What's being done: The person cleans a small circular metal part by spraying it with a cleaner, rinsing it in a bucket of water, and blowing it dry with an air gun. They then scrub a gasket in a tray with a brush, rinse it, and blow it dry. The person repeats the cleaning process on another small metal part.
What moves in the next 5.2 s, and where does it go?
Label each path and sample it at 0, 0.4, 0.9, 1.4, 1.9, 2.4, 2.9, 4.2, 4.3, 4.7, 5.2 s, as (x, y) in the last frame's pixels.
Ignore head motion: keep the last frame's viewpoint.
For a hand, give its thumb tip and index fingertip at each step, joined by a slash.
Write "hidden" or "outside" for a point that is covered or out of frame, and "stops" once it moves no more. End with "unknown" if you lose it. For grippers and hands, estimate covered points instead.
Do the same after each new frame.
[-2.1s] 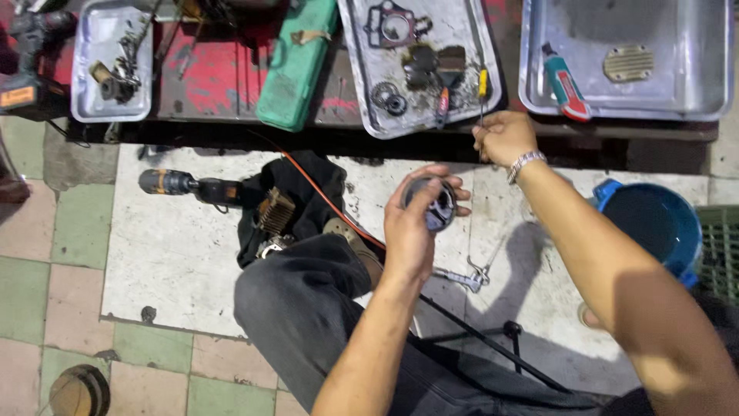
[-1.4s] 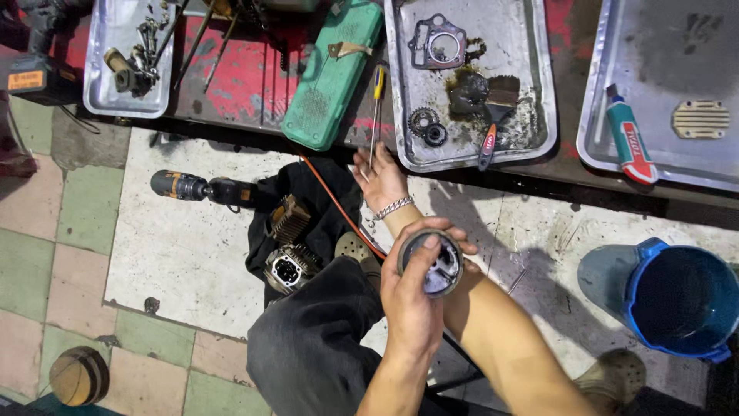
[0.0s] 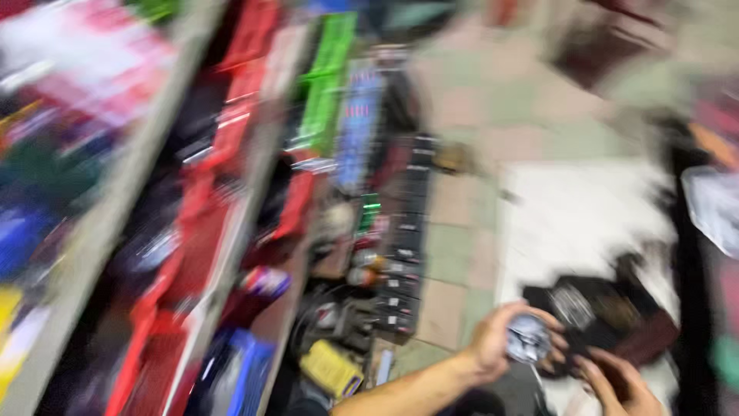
small round metal part: (527, 339) (288, 299) (191, 338) (226, 305) (357, 249) (550, 356) (593, 411) (604, 410) stops
red spray can with straw: hidden (58, 139) (59, 129) (226, 192) (482, 288) outside outside outside outside outside outside
left hand: (514, 299)/(546, 329) (270, 293)/(289, 276) (174, 341)/(191, 317) (209, 306)/(222, 285) (342, 232)/(368, 227) (543, 387)/(582, 348) outside/(629, 404) outside/(635, 400) outside/(636, 400) outside/(638, 401) outside/(631, 404)
right hand: (578, 360)/(577, 347) (290, 254)/(290, 240) (33, 133)/(22, 99) unknown

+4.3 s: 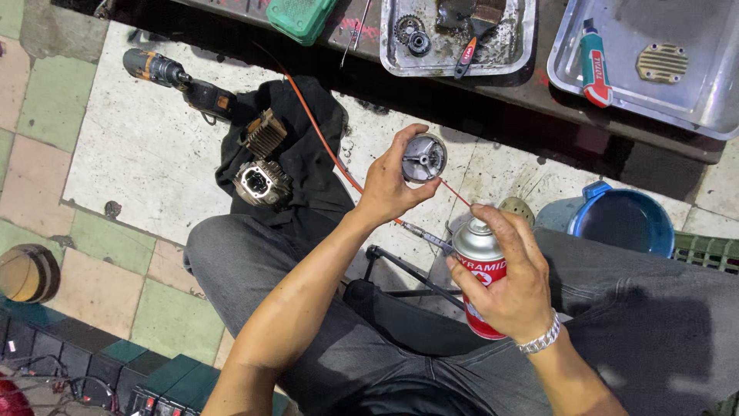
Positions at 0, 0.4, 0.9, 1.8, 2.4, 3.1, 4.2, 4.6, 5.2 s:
small round metal part: (423, 158) (421, 159) (424, 162) (431, 169) (431, 165) (425, 161) (433, 158) (438, 164) (440, 168)
red spray can with straw: (483, 276) (479, 277) (483, 269) (486, 264) (483, 270) (478, 272) (472, 271) (474, 268) (483, 261)
left hand: (438, 182)/(421, 127) (436, 182)/(422, 126) (440, 186)/(425, 133) (442, 195)/(437, 138) (439, 190)/(437, 135) (433, 186)/(427, 130) (444, 188)/(436, 128) (449, 196)/(441, 135) (448, 198)/(444, 139)
right hand: (449, 264)/(477, 208) (447, 262)/(472, 207) (450, 252)/(481, 200) (454, 247)/(493, 193) (450, 253)/(484, 198) (445, 255)/(470, 203) (439, 258)/(464, 205) (441, 252)/(466, 198) (447, 241)/(481, 188)

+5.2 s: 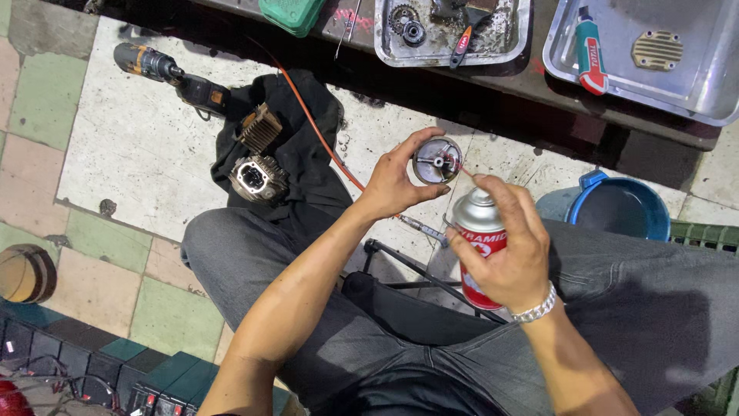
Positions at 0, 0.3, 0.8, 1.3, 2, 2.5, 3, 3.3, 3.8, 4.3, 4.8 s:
small round metal part: (438, 161) (436, 158) (429, 153) (429, 152) (429, 149) (453, 182) (457, 195) (459, 193) (481, 202) (516, 220) (545, 236)
red spray can with straw: (480, 248) (493, 252) (482, 267) (480, 266) (501, 263) (531, 250) (473, 212) (468, 214) (479, 240) stops
left hand: (447, 191)/(441, 131) (445, 188)/(437, 129) (443, 181)/(431, 122) (442, 180)/(430, 122) (445, 182)/(434, 122) (464, 215)/(461, 158) (463, 217)/(460, 170) (453, 209)/(461, 171) (482, 211)/(484, 177) (552, 238)/(555, 231) (520, 237)/(520, 229)
right hand: (446, 232)/(478, 178) (460, 232)/(497, 177) (450, 253)/(476, 197) (453, 251)/(480, 195) (471, 239)/(529, 182) (496, 235)/(548, 210) (457, 215)/(480, 194) (451, 223)/(471, 198) (528, 256)/(532, 224) (683, 264)/(697, 242) (593, 270)/(591, 253)

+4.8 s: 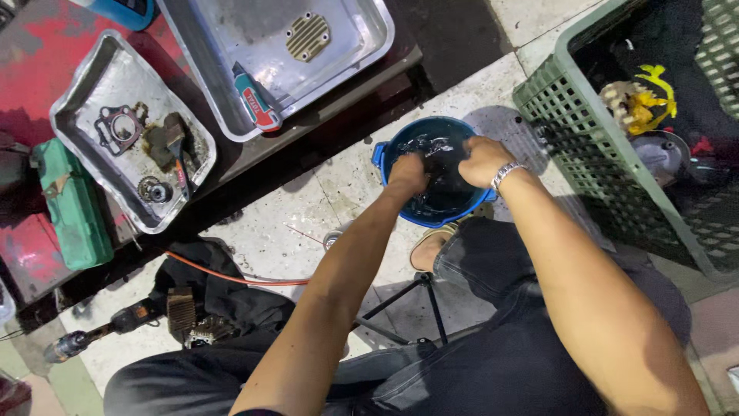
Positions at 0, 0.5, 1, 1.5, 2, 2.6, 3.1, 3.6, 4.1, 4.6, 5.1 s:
small round metal part: (397, 180) (438, 164) (432, 160) (427, 152) (430, 152) hidden hidden (330, 181) (268, 234) (244, 243) (220, 255)
metal air gun with orange hose: (350, 249) (350, 249) (350, 249) (350, 249) (350, 249) (350, 249) (350, 249) (350, 249) (360, 213) (345, 229) (243, 290)
left hand: (422, 172)/(421, 164) (427, 171)/(425, 154) (420, 166)/(418, 152) (409, 162)/(415, 147) (414, 167)/(414, 148) (433, 165)/(432, 165) (417, 152)/(418, 142) (323, 188)/(320, 178) (262, 230)/(267, 219) (223, 235)/(239, 225) (234, 201)/(223, 198)
right hand: (470, 163)/(468, 145) (451, 176)/(448, 156) (449, 164)/(442, 149) (454, 151)/(445, 139) (456, 152)/(446, 139) (464, 141)/(458, 127) (466, 151)/(457, 126) (410, 179)/(405, 171) (363, 205)/(363, 212) (366, 213)/(368, 207) (285, 255)/(285, 236)

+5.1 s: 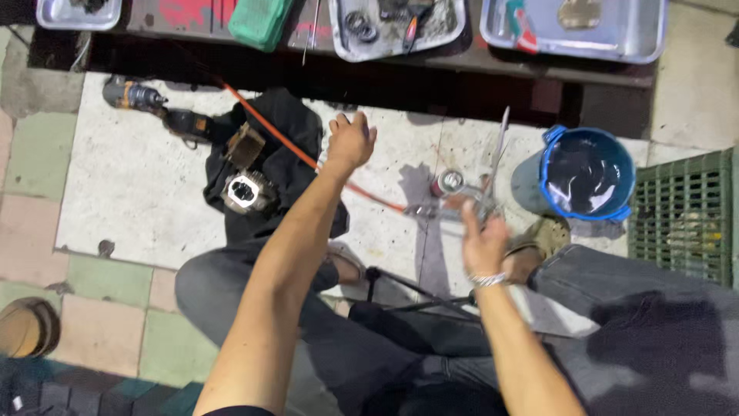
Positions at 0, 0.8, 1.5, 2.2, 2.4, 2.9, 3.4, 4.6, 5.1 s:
small round metal part: (356, 167) (308, 157) (287, 148) stops
metal air gun with orange hose: (476, 206) (376, 216) (329, 211) (326, 197) (321, 198) (317, 199) (316, 203) (330, 191) (318, 194)
left hand: (374, 134)/(363, 124) (296, 135)/(315, 136) (267, 126)/(289, 126) (267, 130)/(289, 126) (268, 136)/(291, 124) (267, 128)/(298, 125) (259, 127)/(289, 120) (255, 126)/(282, 123) (260, 124)/(290, 116)
right hand: (464, 205)/(467, 191) (365, 214)/(365, 217) (325, 209)/(335, 213) (322, 198)/(336, 205) (318, 200)/(332, 207) (313, 200)/(328, 206) (313, 207)/(326, 210) (325, 194)/(337, 200) (314, 200)/(325, 203)

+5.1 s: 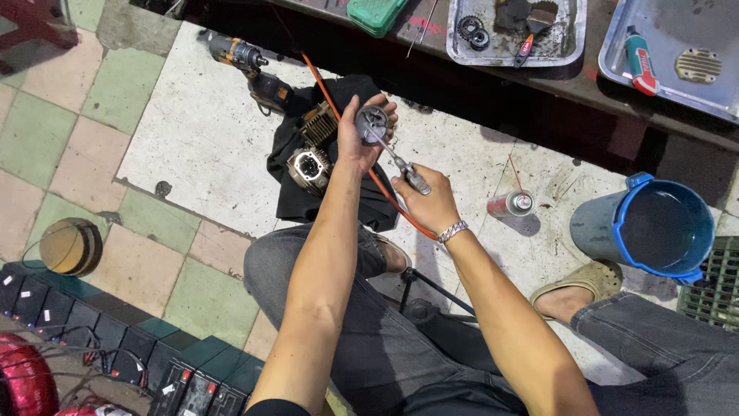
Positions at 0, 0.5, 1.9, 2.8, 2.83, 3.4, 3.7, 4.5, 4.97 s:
small round metal part: (372, 124) (355, 117) (377, 131) (405, 191) (405, 187) (536, 168) (616, 166) (391, 199) (371, 193)
metal air gun with orange hose: (411, 176) (415, 181) (423, 194) (472, 243) (468, 241) (495, 236) stops
left hand: (353, 97)/(383, 96) (334, 93)/(359, 93) (364, 105)/(385, 107) (402, 167)/(416, 180) (401, 165)/(416, 177) (537, 140)/(559, 150) (653, 159)/(646, 151) (397, 206)/(384, 187) (331, 226)/(341, 232)
right hand: (395, 181)/(403, 187) (402, 187)/(411, 191) (406, 194)/(411, 197) (472, 240)/(467, 239) (472, 240)/(468, 240) (544, 225)/(531, 221) (602, 231)/(591, 223) (416, 261)/(411, 254) (361, 206)/(371, 185)

